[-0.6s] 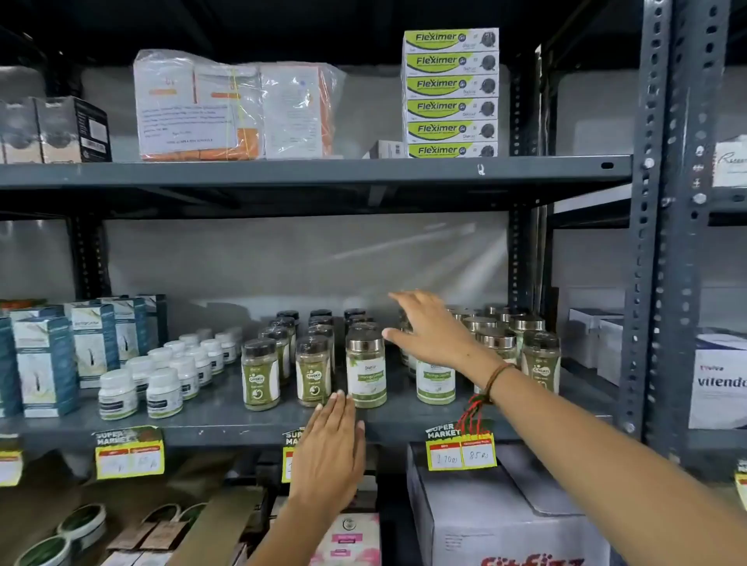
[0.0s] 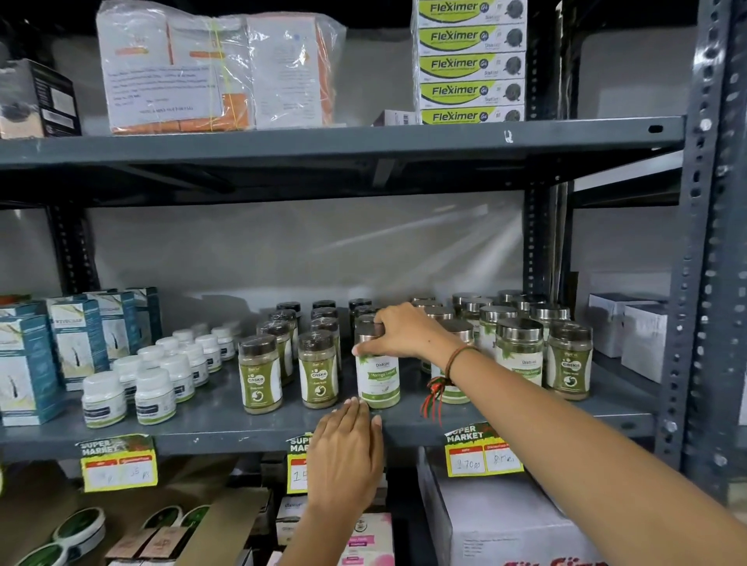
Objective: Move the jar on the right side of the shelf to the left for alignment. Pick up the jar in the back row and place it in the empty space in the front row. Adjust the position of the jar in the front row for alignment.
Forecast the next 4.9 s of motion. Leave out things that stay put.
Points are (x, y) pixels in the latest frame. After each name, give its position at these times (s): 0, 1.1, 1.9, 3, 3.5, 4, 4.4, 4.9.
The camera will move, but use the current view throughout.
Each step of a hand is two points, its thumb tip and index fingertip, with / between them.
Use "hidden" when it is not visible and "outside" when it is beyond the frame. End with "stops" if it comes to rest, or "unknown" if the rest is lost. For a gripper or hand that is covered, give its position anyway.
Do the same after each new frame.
white and green labelled jar with silver lid: (377, 368) (609, 380) (626, 371) stops
olive green labelled jar with dark lid: (568, 362) (568, 362) (568, 362) (531, 270) (391, 328) (378, 365) stops
right hand: (350, 350)/(387, 342) (565, 349)/(624, 341) (580, 337)/(639, 333) (515, 276)/(519, 241) (380, 326)/(384, 295) (369, 357)/(369, 323) (365, 350)/(373, 307) (511, 306)/(518, 290)

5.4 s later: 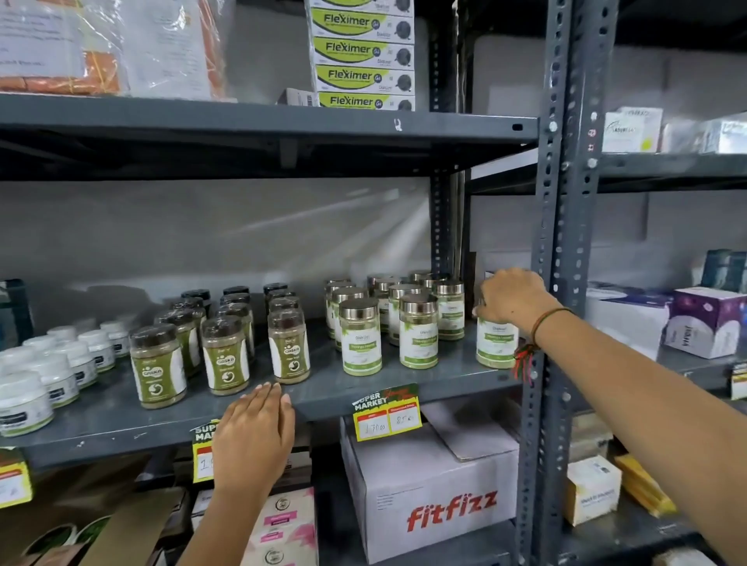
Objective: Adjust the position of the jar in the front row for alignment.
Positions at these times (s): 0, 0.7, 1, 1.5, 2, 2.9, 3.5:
white and green labelled jar with silver lid: (497, 334) (472, 324) (472, 323) (467, 328) stops
right hand: (474, 308)/(493, 299) (453, 312)/(458, 290) (445, 305)/(452, 280) (404, 323)/(404, 292) (392, 311)/(401, 280) (271, 336)/(281, 305) (270, 335)/(281, 298)

